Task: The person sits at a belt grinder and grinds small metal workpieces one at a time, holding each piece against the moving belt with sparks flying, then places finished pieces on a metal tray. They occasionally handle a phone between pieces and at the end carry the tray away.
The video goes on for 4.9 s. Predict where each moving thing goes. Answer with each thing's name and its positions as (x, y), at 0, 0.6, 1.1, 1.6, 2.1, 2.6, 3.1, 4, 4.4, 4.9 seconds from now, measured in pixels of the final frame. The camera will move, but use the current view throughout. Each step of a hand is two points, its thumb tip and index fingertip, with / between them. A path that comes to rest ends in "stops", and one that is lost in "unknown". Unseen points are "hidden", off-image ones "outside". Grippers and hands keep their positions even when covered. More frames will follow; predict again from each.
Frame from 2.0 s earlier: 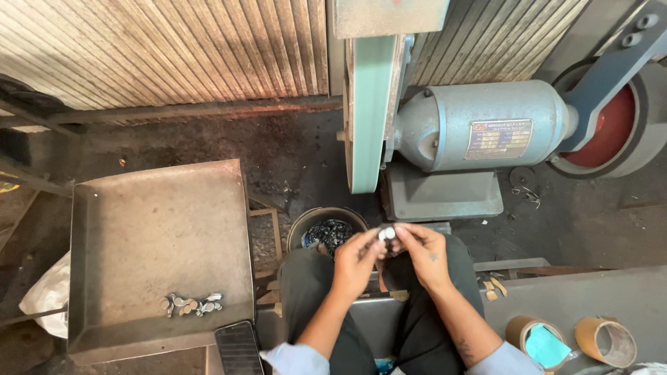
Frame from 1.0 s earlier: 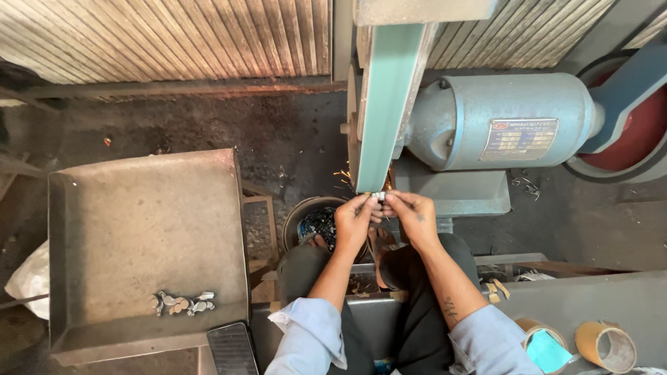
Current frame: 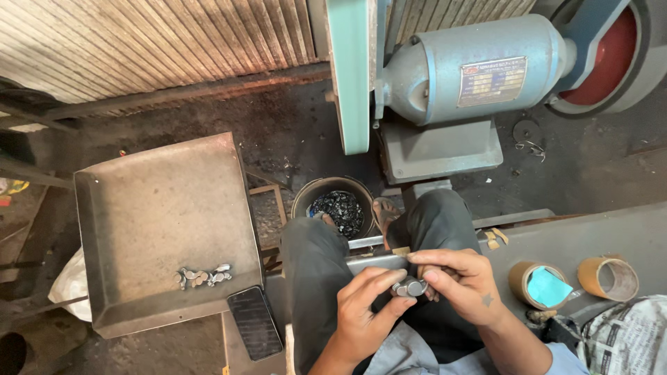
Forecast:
small metal workpiece: hidden (233, 262) (368, 224) (379, 180) (376, 160) (377, 164) (388, 209) (374, 161) (367, 185) hidden
left hand: (413, 298)/(401, 271) (229, 264)/(228, 254) (359, 229)/(361, 219) (370, 183)/(377, 177) (370, 159)/(378, 157) (371, 161)/(377, 158) (387, 215)/(384, 203) (372, 154)/(377, 154) (303, 206)/(296, 195) (268, 236)/(266, 225)
right hand: (427, 272)/(414, 259) (393, 270)/(387, 243) (381, 225)/(376, 208) (387, 162)/(381, 154) (378, 139)/(373, 135) (381, 143)/(375, 139) (402, 208)/(398, 200) (375, 147)/(372, 146) (405, 192)/(407, 175) (359, 261)/(353, 238)

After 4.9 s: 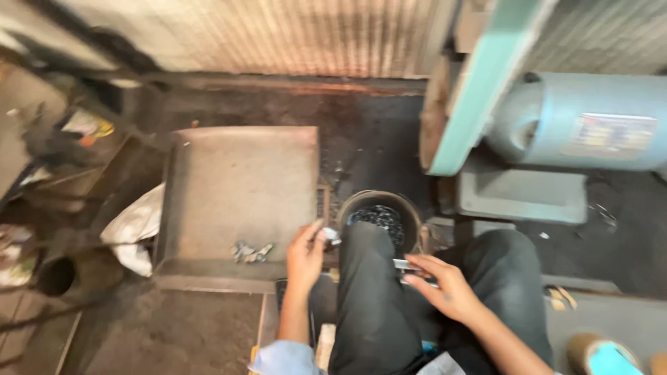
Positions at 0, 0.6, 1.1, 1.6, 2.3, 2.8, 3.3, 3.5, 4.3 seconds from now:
small metal workpiece: (330, 235) (449, 231) (446, 189) (452, 196) (449, 192) (447, 185) (455, 195) (474, 250) hidden
left hand: (324, 233)/(324, 222) (446, 239)/(446, 224) (444, 185)/(450, 184) (447, 196)/(451, 190) (443, 190)/(450, 190) (442, 186)/(451, 186) (445, 197)/(452, 192) (457, 250)/(465, 238) (299, 239)/(295, 229)
right hand: (410, 282)/(408, 257) (461, 237)/(459, 225) (453, 186)/(451, 177) (463, 195)/(462, 187) (461, 176)/(450, 177) (457, 165)/(449, 169) (467, 179)/(457, 177) (493, 246)/(491, 232) (427, 285)/(425, 262)

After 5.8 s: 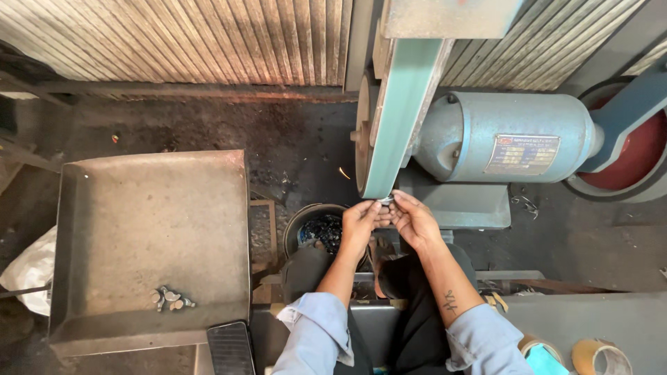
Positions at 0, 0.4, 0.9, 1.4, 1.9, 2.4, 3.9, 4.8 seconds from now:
small metal workpiece: hidden hidden hidden (213, 271) (378, 273) (394, 228) (420, 288) hidden
small metal workpiece: hidden hidden hidden hidden (171, 294) (171, 294) (171, 294) (303, 263)
left hand: (380, 198)/(389, 198) (380, 199)/(389, 197) (312, 235)/(302, 217) (218, 267)/(216, 258) (367, 266)/(375, 266) (383, 230)/(388, 224) (409, 295)/(407, 282) (302, 271)/(300, 255)
right hand: (392, 186)/(385, 178) (391, 185)/(382, 178) (403, 235)/(404, 215) (364, 301)/(357, 277) (390, 262)/(383, 252) (408, 217)/(400, 209) (437, 279)/(430, 267) (362, 286)/(356, 261)

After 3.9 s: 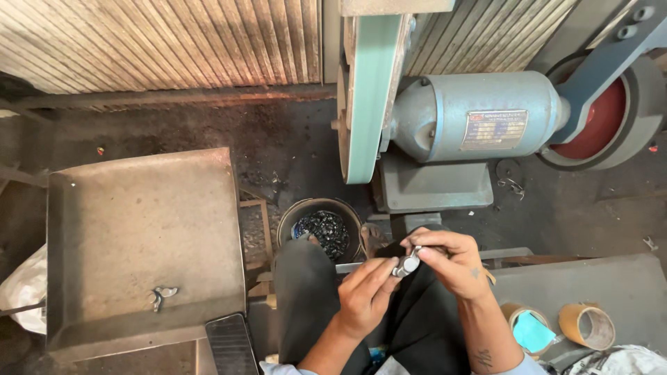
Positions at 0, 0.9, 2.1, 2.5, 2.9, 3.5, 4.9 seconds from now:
small metal workpiece: (167, 292) (294, 251) (370, 186) (371, 186) (404, 242) (382, 260) hidden
small metal workpiece: (156, 302) (156, 302) (156, 302) (156, 302) (156, 302) (156, 302) (382, 226)
left hand: (397, 272)/(394, 258) (295, 261)/(292, 245) (369, 185)/(378, 184) (369, 187)/(378, 186) (391, 251)/(391, 236) (350, 263)/(336, 237) (373, 231)/(377, 221)
right hand: (424, 255)/(417, 245) (355, 271)/(348, 248) (374, 167)/(368, 163) (376, 169)/(370, 165) (419, 237)/(413, 224) (423, 245)/(424, 216) (391, 217)/(383, 207)

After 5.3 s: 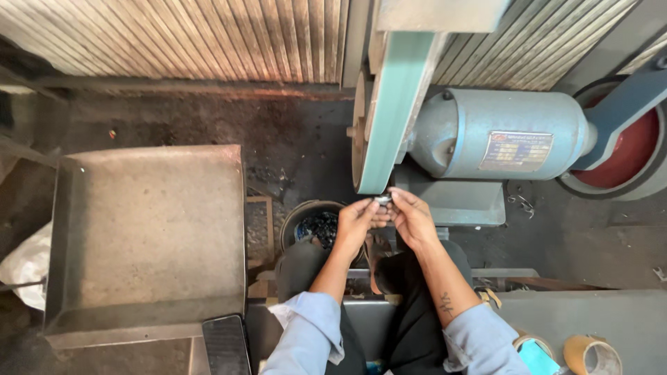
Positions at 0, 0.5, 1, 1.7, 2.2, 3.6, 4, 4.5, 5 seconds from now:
small metal workpiece: (382, 199) (380, 196) (407, 237) hidden hidden hidden hidden hidden hidden
black smartphone: (226, 347) (226, 347) (226, 347) (226, 347) hidden (226, 346) (228, 342) outside (559, 357)
left hand: (379, 197)/(386, 197) (378, 198)/(386, 197) (394, 248)/(394, 235) (333, 302)/(312, 279) (332, 285)/(323, 266) (255, 323)/(194, 318) (258, 338)/(202, 321) (341, 367)/(294, 340) outside/(530, 313)
right hand: (390, 181)/(382, 175) (387, 178)/(380, 173) (418, 226)/(410, 213) (480, 234)/(484, 219) (473, 231)/(448, 249) (477, 279)/(486, 266) (423, 330)/(435, 302) (390, 364)/(391, 319) outside

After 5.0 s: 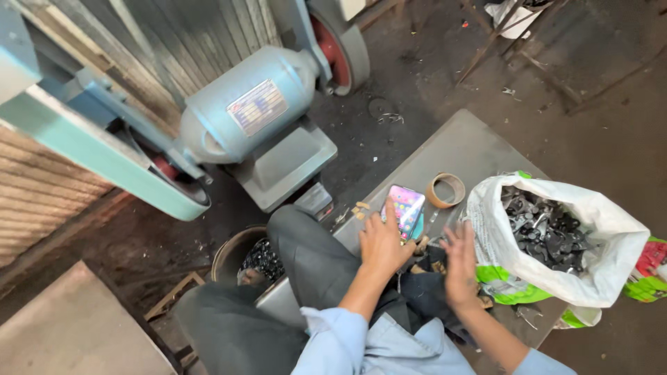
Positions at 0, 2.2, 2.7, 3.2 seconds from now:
right hand: (457, 240)/(463, 219) (290, 299)/(276, 267) (261, 326)/(253, 293) outside

